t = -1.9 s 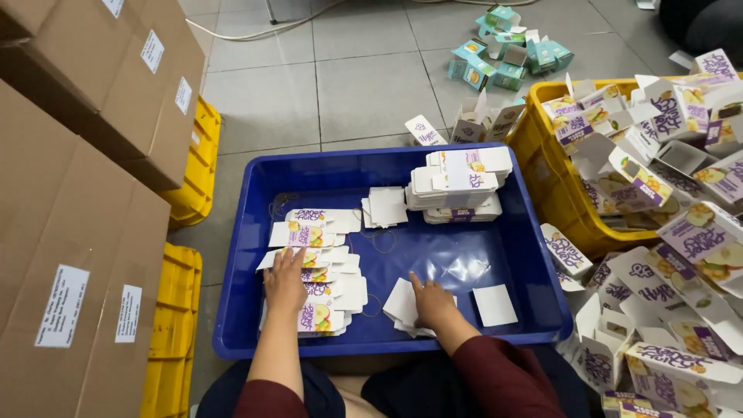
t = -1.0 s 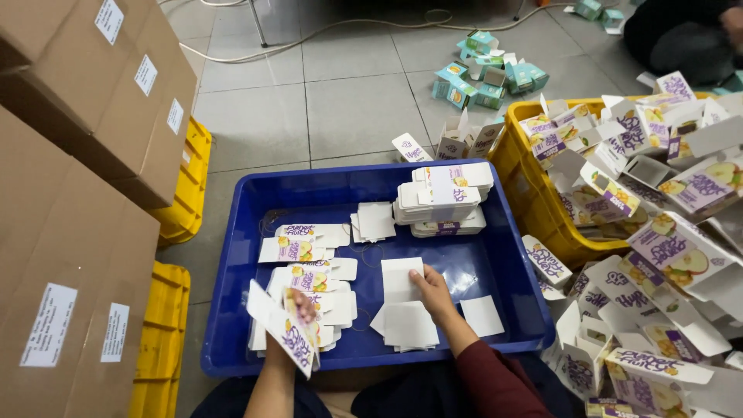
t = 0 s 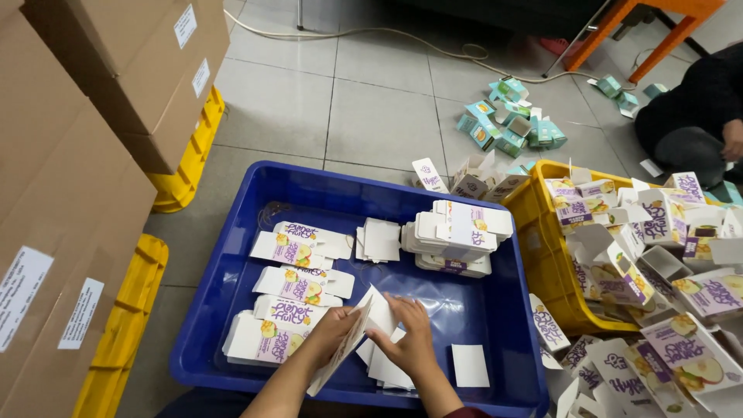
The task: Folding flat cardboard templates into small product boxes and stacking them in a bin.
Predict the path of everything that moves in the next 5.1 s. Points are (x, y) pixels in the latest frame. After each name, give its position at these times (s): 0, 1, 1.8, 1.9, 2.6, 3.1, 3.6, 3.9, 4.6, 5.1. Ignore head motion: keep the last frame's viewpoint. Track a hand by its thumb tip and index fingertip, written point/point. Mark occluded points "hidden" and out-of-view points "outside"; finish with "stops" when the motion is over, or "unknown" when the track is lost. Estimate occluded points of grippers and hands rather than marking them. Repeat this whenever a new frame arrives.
white and purple fruit-print carton: (342, 343) (345, 311) (375, 313) (375, 313) (397, 319) (404, 337) (377, 324) (381, 329) (377, 315) (366, 310)
white cardboard insert: (381, 313) (410, 300) (419, 316) (421, 314) (428, 308) (426, 315) (424, 324) (421, 329) (406, 327) (432, 331)
left hand: (361, 310)/(368, 322) (360, 327)/(343, 277) (352, 302)/(346, 277) (354, 304)/(353, 284) (363, 365)/(379, 287) (386, 353)/(401, 321) (382, 338)/(366, 288) (388, 349)/(377, 295) (371, 332)/(373, 288) (370, 333)/(355, 279)
right hand: (365, 332)/(383, 297) (405, 309)/(410, 287) (396, 325)/(405, 304) (396, 325)/(404, 303) (421, 304)/(409, 318) (416, 315)/(401, 320) (397, 332)/(400, 300) (393, 340)/(397, 299) (369, 341)/(397, 311) (406, 325)/(414, 309)

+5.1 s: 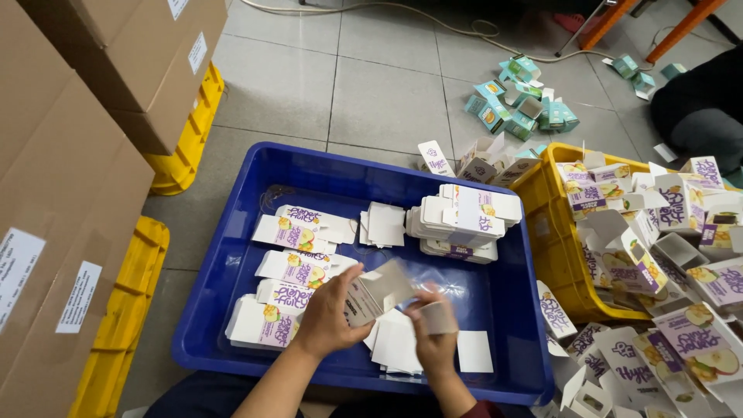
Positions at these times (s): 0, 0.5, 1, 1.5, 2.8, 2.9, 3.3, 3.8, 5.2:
white and purple fruit-print carton: (369, 296) (366, 308) (371, 313) (376, 313) (368, 302) (365, 308) (342, 287) (382, 290) (367, 285)
white cardboard insert: (437, 318) (416, 322) (419, 317) (412, 318) (400, 332) (401, 326) (380, 334) (415, 333) hidden
left hand: (373, 319)/(359, 265) (368, 330)/(374, 290) (369, 328)/(384, 283) (371, 332)/(387, 286) (387, 329)/(370, 282) (373, 314)/(357, 275) (313, 273)/(337, 267) (335, 273)/(344, 268) (358, 296)/(342, 267)
right hand: (410, 312)/(418, 296) (390, 328)/(387, 315) (389, 319)/(395, 309) (392, 313)/(394, 308) (371, 335)/(400, 285) (365, 351)/(396, 284) (355, 357)/(378, 304) (399, 324)/(404, 317) (392, 322)/(389, 309)

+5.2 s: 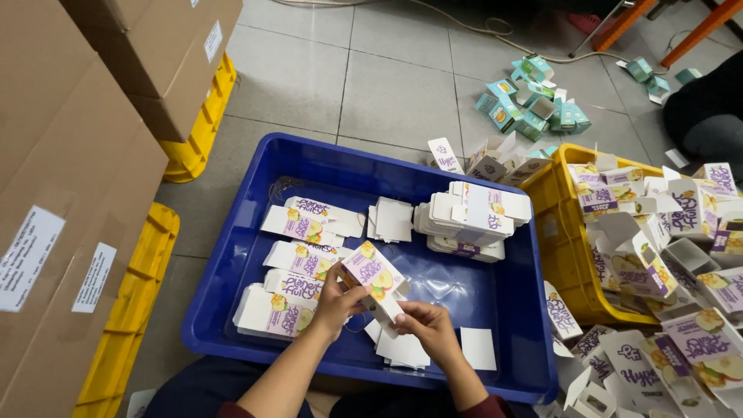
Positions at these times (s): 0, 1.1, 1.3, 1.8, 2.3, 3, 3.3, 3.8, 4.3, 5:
white and purple fruit-print carton: (374, 280) (373, 280) (383, 283) (599, 304) hidden hidden hidden hidden hidden hidden
white and purple fruit-print carton: (294, 287) (294, 287) (294, 287) (294, 287) (294, 287) (312, 305) (306, 287) (324, 285) (346, 284) (396, 283)
white cardboard insert: hidden hidden hidden hidden (405, 334) (397, 341) (401, 321) (412, 291) (400, 310) hidden
left hand: (365, 291)/(349, 262) (369, 290)/(347, 267) (385, 310)/(358, 266) (345, 282)/(329, 248) (293, 304)/(303, 267) (301, 307)/(305, 291) (301, 285)/(300, 273) (331, 280)/(311, 227) (337, 285)/(336, 263) (375, 304)/(371, 292)
right hand: (397, 318)/(394, 305) (397, 307)/(391, 298) (385, 318)/(392, 330) (598, 334)/(596, 334) (543, 341)/(574, 339) (402, 349)/(405, 329) (408, 319)/(409, 310) (424, 297)/(424, 272) (409, 326)/(413, 291) (408, 302)/(416, 288)

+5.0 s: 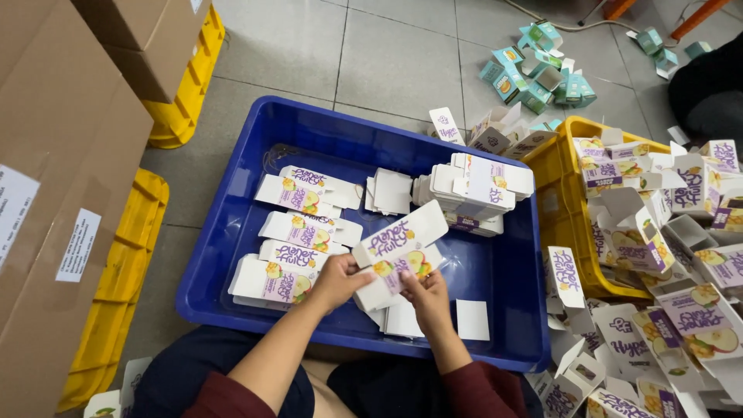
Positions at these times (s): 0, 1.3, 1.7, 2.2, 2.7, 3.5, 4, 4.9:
white and purple fruit-print carton: (399, 255) (384, 280) (386, 277) (387, 282) (383, 290) (386, 280) (380, 267) (383, 276)
left hand: (372, 277)/(368, 265) (385, 275)/(370, 233) (389, 282)/(381, 234) (392, 291)/(389, 241) (387, 299)/(384, 256) (394, 318)/(386, 263) (386, 301)/(388, 245) (372, 300)/(400, 251)
right hand: (406, 276)/(414, 262) (396, 286)/(384, 271) (390, 287)/(381, 291) (404, 284)/(408, 255) (394, 287)/(404, 270) (376, 302)/(404, 269) (439, 296)/(469, 249) (418, 275)/(415, 248)

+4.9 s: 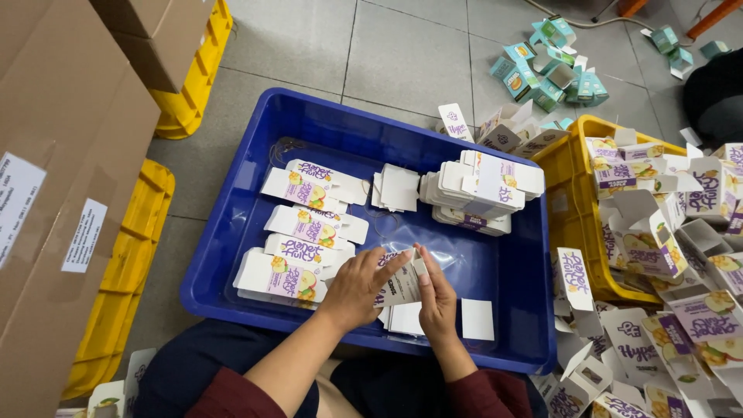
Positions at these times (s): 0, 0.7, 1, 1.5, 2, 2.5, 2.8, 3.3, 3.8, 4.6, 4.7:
white and purple fruit-print carton: (397, 279) (391, 281) (395, 277) (439, 244) (336, 220) (343, 227) (341, 228) (362, 265) (376, 279) (378, 286) (380, 288)
white cardboard insert: hidden hidden hidden (399, 289) (399, 289) (399, 289) (402, 302) (424, 266) (414, 270) stops
left hand: (376, 298)/(407, 249) (372, 302)/(400, 246) (377, 305)/(397, 245) (390, 292)/(348, 211) (355, 250)/(320, 216) (363, 259)/(335, 228) (358, 256)/(341, 233) (359, 289)/(381, 258) (373, 309)/(384, 277) (377, 316)/(381, 288) (378, 318)/(385, 288)
right hand: (424, 275)/(422, 247) (395, 289)/(407, 250) (398, 290)/(413, 249) (470, 257)/(439, 251) (395, 311)/(390, 260) (399, 322)/(393, 283) (395, 305)/(400, 292) (429, 263)/(428, 248) (400, 275)/(402, 258) (393, 283)/(415, 248) (400, 282)/(422, 246)

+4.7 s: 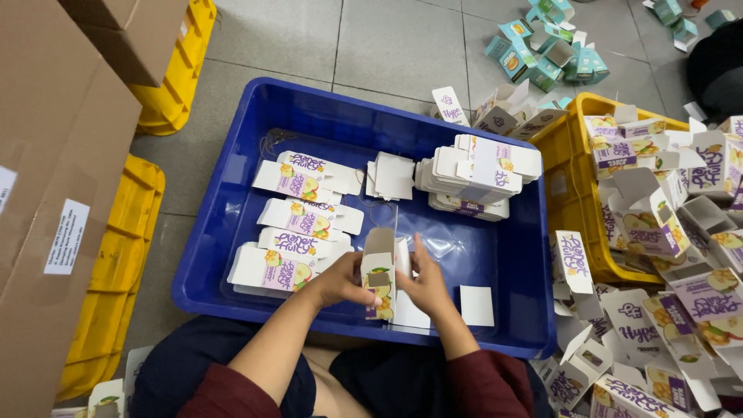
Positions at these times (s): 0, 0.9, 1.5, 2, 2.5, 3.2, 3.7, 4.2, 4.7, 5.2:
white and purple fruit-print carton: (378, 279) (367, 262) (373, 280) (380, 340) outside outside outside outside outside outside
white cardboard insert: (403, 258) (405, 259) (433, 292) outside hidden hidden hidden hidden hidden hidden
left hand: (377, 310)/(383, 279) (356, 280)/(369, 239) (356, 305)/(375, 258) (378, 375)/(389, 300) outside/(356, 367) outside outside outside outside outside
right hand: (399, 273)/(420, 235) (395, 272)/(393, 261) (408, 294)/(406, 279) (430, 358)/(426, 347) outside outside outside outside outside outside

